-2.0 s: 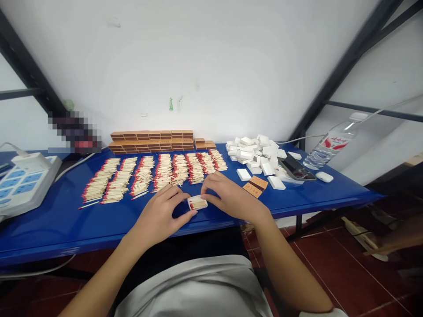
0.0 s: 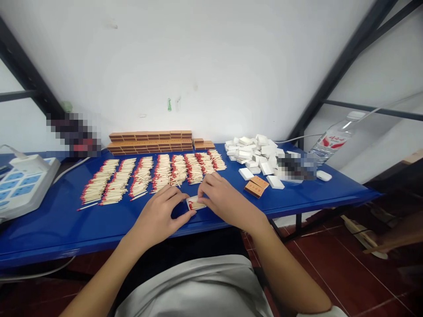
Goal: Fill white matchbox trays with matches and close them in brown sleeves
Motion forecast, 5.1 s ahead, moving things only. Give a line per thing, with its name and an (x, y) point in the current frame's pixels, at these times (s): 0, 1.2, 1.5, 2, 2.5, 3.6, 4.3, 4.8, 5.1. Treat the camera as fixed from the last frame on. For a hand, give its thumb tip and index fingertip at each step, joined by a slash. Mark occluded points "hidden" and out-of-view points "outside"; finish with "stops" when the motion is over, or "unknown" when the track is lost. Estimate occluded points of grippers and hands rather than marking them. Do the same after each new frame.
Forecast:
pinch of red-tipped matches: hidden hidden hidden (212, 174) (210, 176) (200, 195) hidden hidden hidden
right hand: (200, 198)/(202, 201) (217, 174)/(219, 176) (216, 173)/(218, 175) (215, 174)/(218, 176) (213, 177)/(217, 180) (201, 195)/(206, 196) (214, 174)/(217, 178) (212, 174)/(217, 177) (218, 173)/(219, 175)

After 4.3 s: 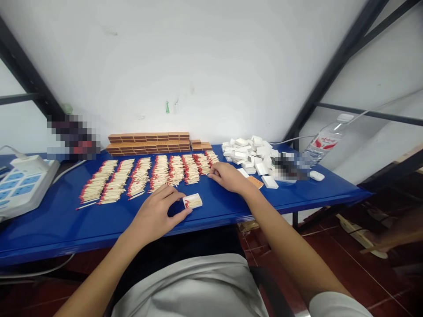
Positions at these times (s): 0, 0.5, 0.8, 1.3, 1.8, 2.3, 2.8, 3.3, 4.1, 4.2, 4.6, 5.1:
pinch of red-tipped matches: hidden hidden hidden (209, 174) (206, 177) (191, 200) (191, 201) (192, 201) hidden hidden hidden hidden
pinch of red-tipped matches: hidden hidden hidden hidden hidden hidden hidden hidden hidden hidden (216, 171) (206, 180)
right hand: (210, 175)/(214, 178) (208, 174)/(213, 177) (214, 174)/(215, 175) (214, 173)/(215, 174) (210, 175)/(213, 179) (197, 197)/(197, 202) (198, 199)/(198, 203) (198, 199)/(200, 203) (221, 171)/(222, 173) (221, 171)/(222, 173) (221, 171)/(221, 172) (211, 178)/(213, 182)

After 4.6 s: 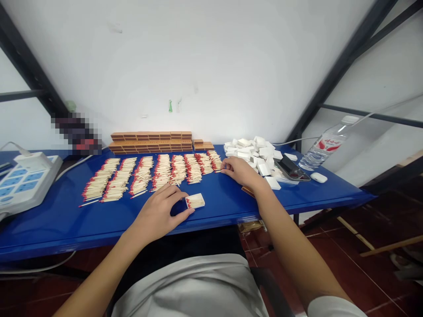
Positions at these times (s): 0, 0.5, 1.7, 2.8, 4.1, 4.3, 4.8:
pinch of red-tipped matches: (218, 171) (208, 179) hidden hidden hidden hidden hidden
pinch of red-tipped matches: hidden hidden (208, 175) (207, 176) (207, 177) (201, 188) hidden
right hand: (223, 170)/(223, 172) (213, 178)/(215, 182) (215, 173)/(215, 176) (214, 175)/(214, 178) (212, 175)/(215, 178) (205, 185)/(209, 189) (200, 192)/(203, 195)

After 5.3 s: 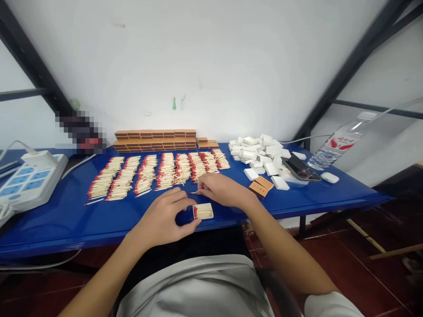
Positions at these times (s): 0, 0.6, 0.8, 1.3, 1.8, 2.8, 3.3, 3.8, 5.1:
white matchbox tray: (203, 211) (202, 206) (203, 205) (202, 205) (199, 202) stops
pinch of red-tipped matches: hidden (213, 173) (214, 174) (214, 175) (199, 198) hidden hidden hidden hidden
left hand: (198, 217)/(199, 209) (198, 212)/(196, 203) (198, 212)/(197, 204) (198, 211)/(196, 203) (196, 208)/(193, 200) stops
right hand: (198, 191)/(203, 194) (217, 174)/(219, 175) (217, 174)/(220, 175) (217, 175)/(221, 177) (203, 196)/(205, 200) (220, 172)/(221, 175) stops

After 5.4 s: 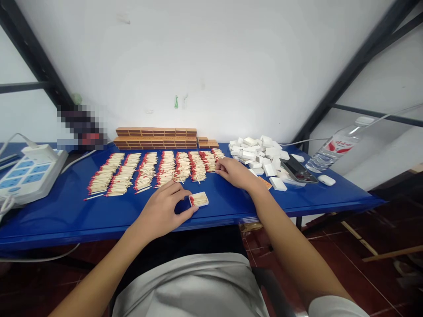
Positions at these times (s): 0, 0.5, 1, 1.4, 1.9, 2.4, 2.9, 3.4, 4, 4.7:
pinch of red-tipped matches: (213, 171) (212, 175) (196, 198) hidden hidden hidden hidden hidden hidden hidden
right hand: (218, 170)/(218, 173) (219, 173)/(219, 177) (203, 196)/(204, 201) (219, 171)/(220, 176) (215, 171)/(213, 173) (215, 173)/(218, 176) (217, 174)/(219, 176) (218, 178)/(220, 180) (216, 180)/(220, 183) (215, 179)/(219, 182)

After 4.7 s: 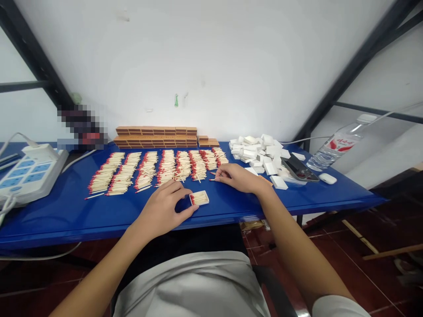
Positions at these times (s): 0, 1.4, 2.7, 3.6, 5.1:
pinch of red-tipped matches: (213, 179) (216, 176) (200, 197) hidden hidden
pinch of red-tipped matches: hidden hidden hidden (224, 162) (221, 178)
right hand: (215, 178)/(219, 181) (219, 177)/(224, 178) (204, 195)/(207, 198) (226, 163)/(228, 165) (224, 175)/(227, 179)

